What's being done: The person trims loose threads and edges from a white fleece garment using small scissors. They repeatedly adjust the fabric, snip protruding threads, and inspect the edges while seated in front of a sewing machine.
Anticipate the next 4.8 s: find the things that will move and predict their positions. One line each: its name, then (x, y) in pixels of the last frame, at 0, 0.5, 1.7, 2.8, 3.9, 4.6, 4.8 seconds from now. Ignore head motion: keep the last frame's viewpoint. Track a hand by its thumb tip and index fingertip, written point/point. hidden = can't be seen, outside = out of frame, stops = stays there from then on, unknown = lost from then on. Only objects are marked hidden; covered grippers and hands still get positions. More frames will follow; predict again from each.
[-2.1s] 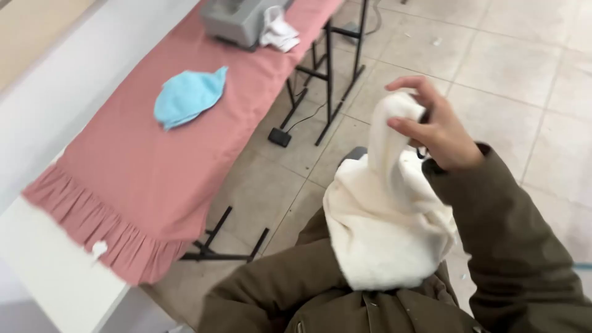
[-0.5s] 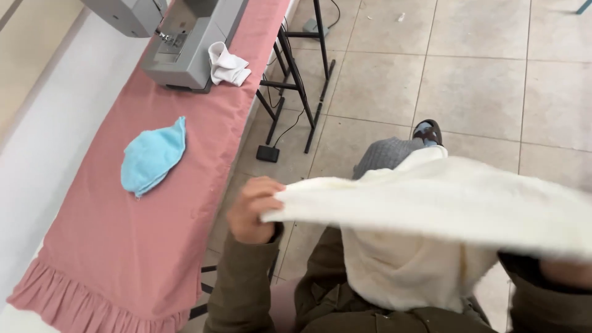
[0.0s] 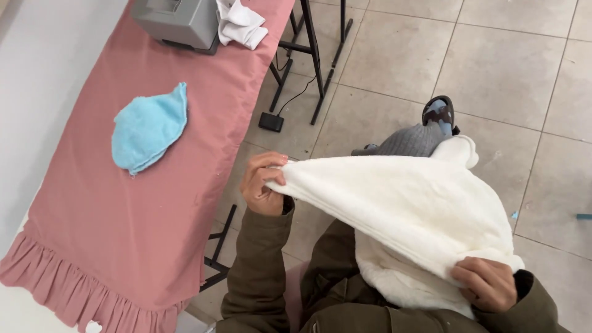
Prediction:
white fleece garment: (421, 217) (437, 222) (449, 188) (446, 184) (459, 183) (473, 187) (473, 188)
small purple-handled thread snips: hidden hidden (429, 179) hidden (416, 203) (423, 231) (421, 228)
left hand: (286, 167)/(282, 178) (342, 184)/(345, 174) (389, 166)/(388, 161) (391, 177)/(386, 179) (402, 198)/(396, 197) (411, 197)/(403, 195) (411, 197)/(403, 195)
right hand: (459, 281)/(457, 270) (578, 236)/(571, 222) (403, 178)/(405, 174) (402, 187)/(402, 189) (406, 189)/(390, 180) (431, 212)/(402, 234) (432, 209)/(405, 234)

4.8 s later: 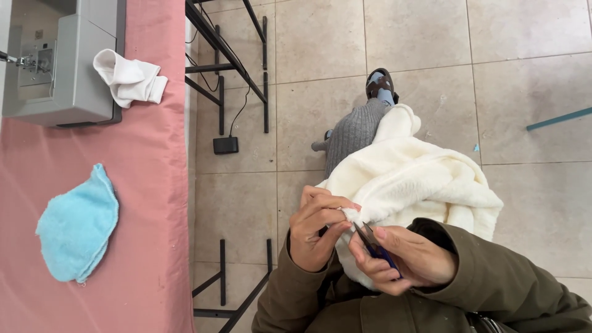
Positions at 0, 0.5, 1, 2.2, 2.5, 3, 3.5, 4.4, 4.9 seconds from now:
small purple-handled thread snips: (375, 248) (374, 242) (372, 240) (375, 239) (383, 229) (396, 212) (386, 211) (366, 241) (369, 235)
left hand: (353, 220)/(346, 222) (354, 220)/(346, 221) (356, 219)/(350, 222) (357, 219)/(351, 224) (357, 219)/(350, 221) (351, 213)/(347, 212) (358, 213)/(346, 208) (345, 211)/(343, 213) (352, 214)/(349, 215)
right hand: (378, 224)/(362, 260) (378, 223)/(365, 258) (376, 222)/(366, 254) (378, 220)/(373, 250) (401, 211)/(386, 234) (366, 214)/(369, 210) (360, 218)/(359, 210) (371, 233)/(356, 255) (372, 222)/(364, 247)

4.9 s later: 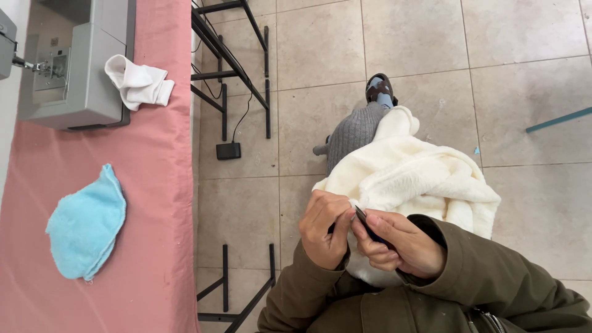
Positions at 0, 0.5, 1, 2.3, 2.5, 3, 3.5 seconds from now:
white fleece garment: (407, 190) (406, 177) (403, 182) (404, 191) stops
small purple-handled thread snips: (370, 228) (401, 206) hidden (367, 234) (369, 232) (368, 229) (370, 226)
left hand: (353, 206)/(350, 206) (350, 205)/(346, 208) (339, 200)/(336, 204) (345, 201)/(342, 206) (347, 202)/(344, 207) (347, 203)/(344, 205) (352, 207)/(348, 211)
right hand: (373, 215)/(366, 240) (381, 224)/(371, 214) (364, 212)/(363, 211) (369, 219)/(356, 244) (371, 217)/(362, 240) (374, 216)/(371, 241) (379, 216)/(378, 242)

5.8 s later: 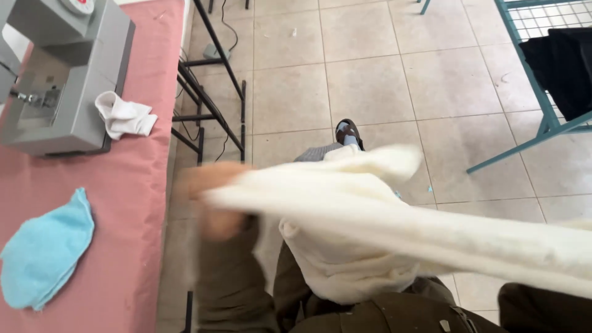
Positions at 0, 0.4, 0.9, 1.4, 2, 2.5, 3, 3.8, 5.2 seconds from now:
white fleece garment: (361, 222) (340, 207) (353, 192) (366, 204) stops
small purple-handled thread snips: hidden (389, 217) (396, 207) (398, 218) (407, 224) (391, 249) (393, 249) (391, 249) (396, 231)
left hand: (274, 176)/(276, 174) (242, 107)/(234, 96) (386, 230)/(371, 210) (370, 230)/(372, 222) (364, 240)/(369, 234) (370, 238)/(371, 241) (375, 244)/(373, 251) (376, 245)/(372, 253) (378, 247)/(374, 255)

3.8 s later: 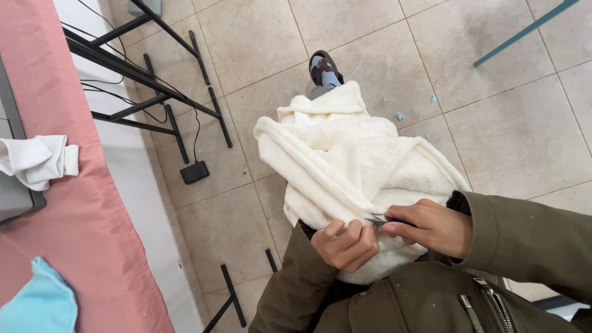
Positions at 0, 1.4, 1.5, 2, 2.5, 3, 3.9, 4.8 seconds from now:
small purple-handled thread snips: (387, 221) (389, 203) (385, 204) (393, 199) (394, 224) (396, 219) (391, 216) (397, 191)
left hand: (368, 227)/(364, 237) (371, 229)/(367, 239) (371, 227)/(368, 239) (366, 226)/(372, 221) (372, 221)/(374, 224) (378, 225)/(378, 229) (379, 228)/(376, 237) (390, 235)/(386, 224)
right hand: (386, 226)/(390, 230) (377, 223)/(382, 200) (374, 221)/(378, 203) (382, 212)/(381, 206) (392, 233)/(391, 224) (391, 226)/(396, 226) (389, 222)/(398, 225) (385, 202)/(383, 190)

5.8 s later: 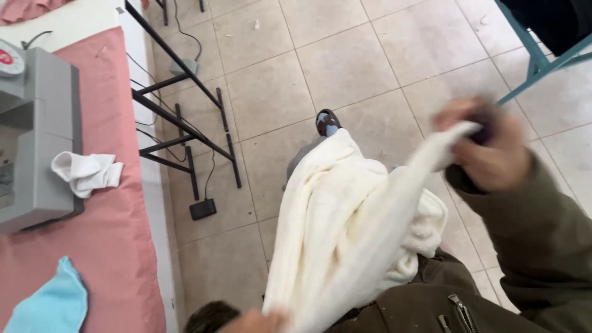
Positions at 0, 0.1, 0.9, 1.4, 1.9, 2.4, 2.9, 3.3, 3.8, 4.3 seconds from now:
white fleece garment: (352, 222) (355, 229) (343, 221) (361, 206) (352, 228) (351, 226) (343, 206) (341, 201) (344, 204) (342, 207)
small purple-handled thread snips: (481, 130) (430, 139) (374, 198) (348, 196) (319, 193) (324, 209) (324, 230) (324, 229) (317, 228) (334, 229)
left hand: outside/(272, 318) (289, 313)/(283, 291) (282, 211)/(284, 212) (252, 241)/(244, 224) (287, 246)/(272, 225) (302, 245)/(302, 239) (301, 243)/(303, 236) (300, 249)/(299, 244) (308, 255)/(294, 258) (304, 254)/(287, 259)
right hand: (445, 138)/(455, 128) (410, 146)/(404, 140) (361, 213)/(355, 205) (419, 108)/(416, 99) (308, 200)/(288, 188) (304, 223)/(297, 210) (313, 239)/(305, 228) (308, 240)/(304, 233) (310, 241)/(306, 243) (324, 237)/(316, 235)

